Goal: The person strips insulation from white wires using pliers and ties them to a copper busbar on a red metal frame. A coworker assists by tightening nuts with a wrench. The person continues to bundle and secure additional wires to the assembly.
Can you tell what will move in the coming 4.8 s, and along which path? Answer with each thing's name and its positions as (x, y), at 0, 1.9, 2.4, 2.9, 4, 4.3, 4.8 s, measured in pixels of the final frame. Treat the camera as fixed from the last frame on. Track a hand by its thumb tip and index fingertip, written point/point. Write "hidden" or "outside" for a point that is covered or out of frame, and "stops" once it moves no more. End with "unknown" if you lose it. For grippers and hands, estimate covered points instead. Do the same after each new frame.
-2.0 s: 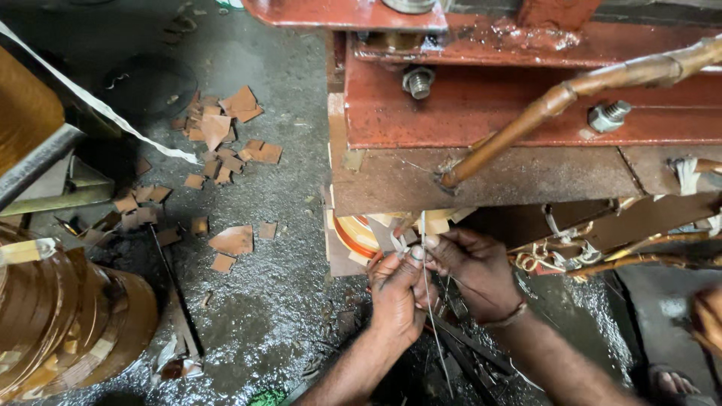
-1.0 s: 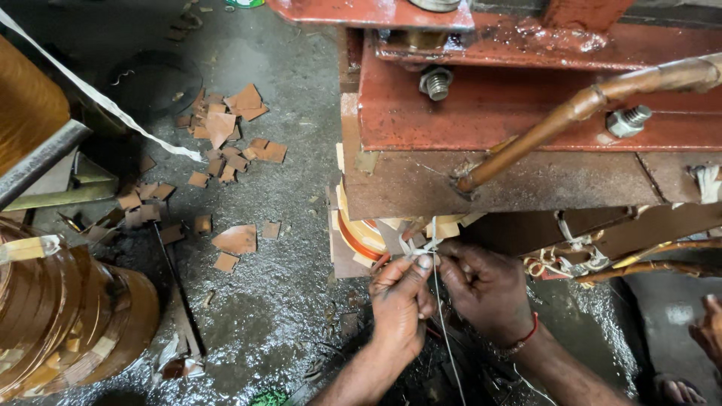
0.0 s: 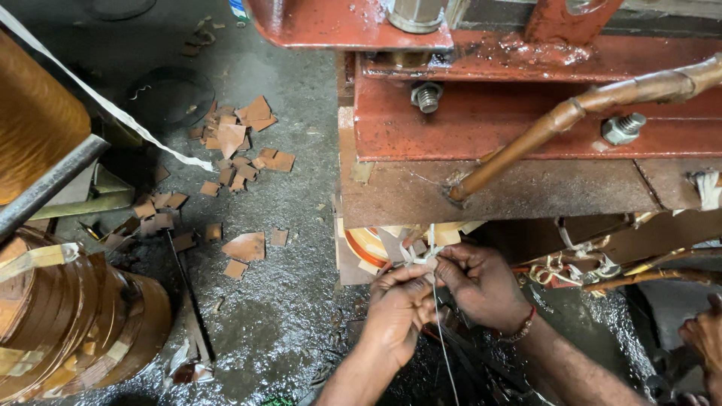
white cotton tie tape: (422, 259) hidden (425, 254) (416, 259) (401, 255) (406, 255) (425, 254)

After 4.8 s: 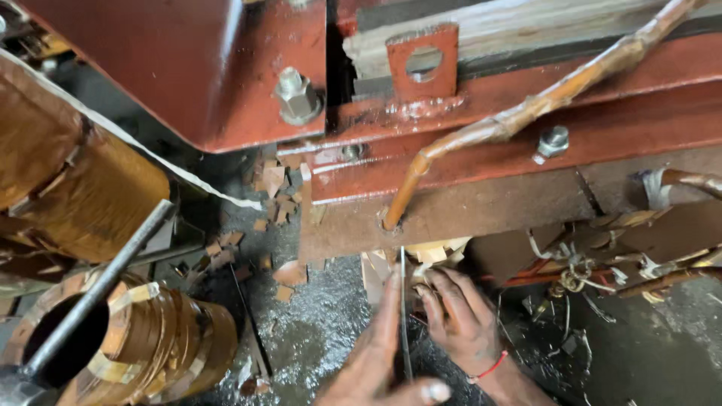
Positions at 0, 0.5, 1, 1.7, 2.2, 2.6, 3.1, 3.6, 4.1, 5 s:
white cotton tie tape: (421, 272) (425, 278) (426, 282) (427, 275) (422, 277) (428, 280) (432, 280) (430, 280) (427, 275) (430, 284)
left hand: (447, 385)/(392, 267) (470, 372)/(400, 257) (464, 360)/(401, 257) (449, 354)/(405, 264) stops
right hand: (430, 289)/(434, 273) (432, 295)/(426, 293) (431, 286)/(423, 282) (437, 288)/(420, 286) (428, 283)/(424, 277) (438, 300)/(439, 288) (449, 301)/(449, 288) (429, 304)/(421, 302) (430, 288)/(419, 290) (451, 291)/(446, 286)

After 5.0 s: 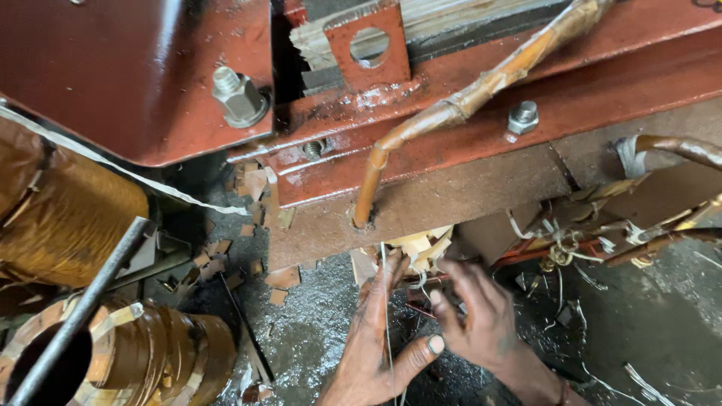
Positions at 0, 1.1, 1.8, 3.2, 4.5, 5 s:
white cotton tie tape: (420, 273) (417, 273) (418, 271) (438, 257) (416, 264) (403, 263)
left hand: (442, 341)/(390, 254) (440, 343)/(387, 256) (440, 340)/(390, 253) (451, 278)/(455, 270) (427, 306)/(406, 277) (420, 278)/(409, 259)
right hand: (440, 278)/(435, 273) (430, 274)/(415, 282) (438, 271)/(416, 282) (582, 330)/(572, 302) outside outside/(459, 404)

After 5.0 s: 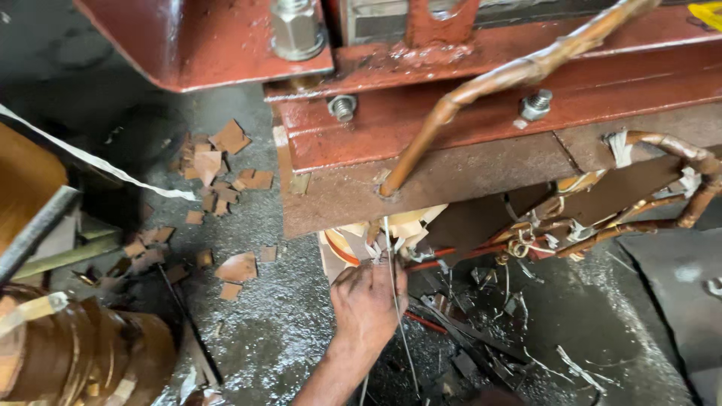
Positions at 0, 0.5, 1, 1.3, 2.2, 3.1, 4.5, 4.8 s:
thin white wire with copper tip: (398, 314) (413, 312) (415, 319) stops
bent paper-wrapped copper busbar: (448, 106) (448, 106) (428, 89) (440, 69) (460, 57) (448, 89) (386, 132) (386, 132)
left hand: (398, 267)/(388, 248) (364, 290)/(352, 265) (390, 220)/(381, 233) (389, 217)/(376, 239) (366, 211)/(363, 212) (379, 216)/(365, 242) (317, 280)/(311, 258) (345, 305)/(344, 287)
right hand: (434, 405)/(425, 391) (393, 297)/(395, 310) (395, 173)/(392, 165) (402, 147)/(402, 155) (510, 47)/outside (421, 178)/(410, 155) (433, 303)/(412, 323) (521, 260)/(499, 270)

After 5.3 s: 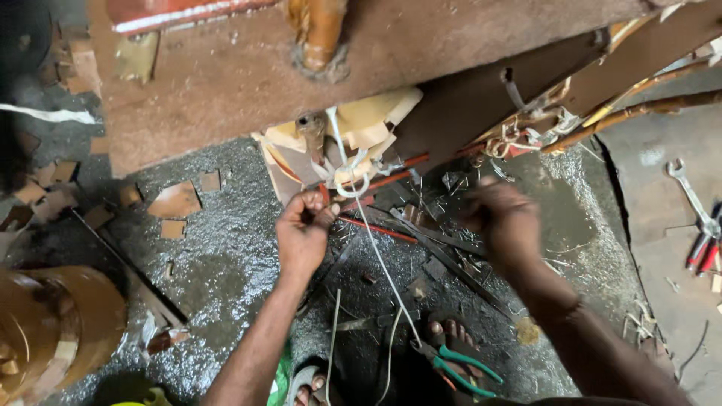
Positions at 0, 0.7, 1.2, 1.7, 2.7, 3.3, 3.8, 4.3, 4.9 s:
teal-handled pliers: (451, 363) (451, 363) (451, 363) hidden hidden (454, 358) (410, 334) (405, 341) (406, 356)
thin white wire with copper tip: (379, 259) (379, 259) (379, 259) (377, 259) (374, 240) stops
long white insulation sleeve: (329, 378) (329, 378) (329, 378) (329, 378) (382, 401) (372, 394) outside outside outside
left hand: (334, 211)/(327, 205) (328, 219)/(320, 202) (332, 219)/(325, 213) (331, 236)/(321, 214) (341, 351)/(326, 343) (344, 341)/(346, 329) (363, 340)/(367, 335) (367, 340)/(368, 331) (368, 360)/(366, 345)
right hand: (485, 185)/(474, 196) (402, 225)/(394, 233) (392, 234)/(376, 257) (385, 306)/(385, 329) (452, 376)/(438, 336) (484, 395)/(471, 350) (424, 359)/(425, 339) (417, 369)/(436, 360) (420, 375)/(414, 358)

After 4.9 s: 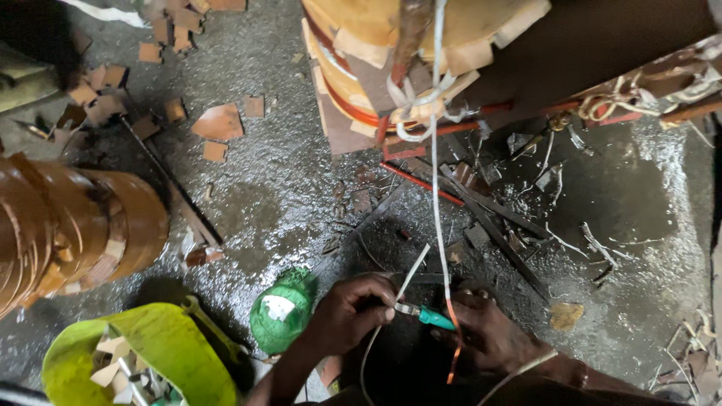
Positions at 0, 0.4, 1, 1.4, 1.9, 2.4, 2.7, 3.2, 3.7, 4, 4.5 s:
teal-handled pliers: (429, 316) (443, 349) (437, 356) (443, 361) (451, 340) (459, 318) (464, 305) (481, 335) stops
thin white wire with copper tip: (435, 197) (435, 197) (435, 197) (435, 197) (435, 197) (435, 197) (435, 197) (426, 197) (423, 178) (415, 175) (416, 170)
long white insulation sleeve: (365, 386) outside outside outside hidden hidden hidden hidden hidden hidden hidden
short white sleeve piece: hidden (439, 301) (430, 304) (445, 310) outside outside (95, 338) (390, 306) (408, 299) (398, 330) (397, 344)
left hand: (393, 313)/(393, 299) (405, 356)/(423, 335) (401, 360)/(416, 339) (405, 365)/(425, 341) outside outside (132, 356)/(114, 340) (360, 277)/(362, 273) (372, 276)/(382, 268) (384, 291)/(394, 272) (398, 309)/(395, 251)
right hand: (441, 336)/(437, 319) (452, 363)/(442, 347) (433, 373)/(424, 352) (435, 377)/(425, 351) unknown

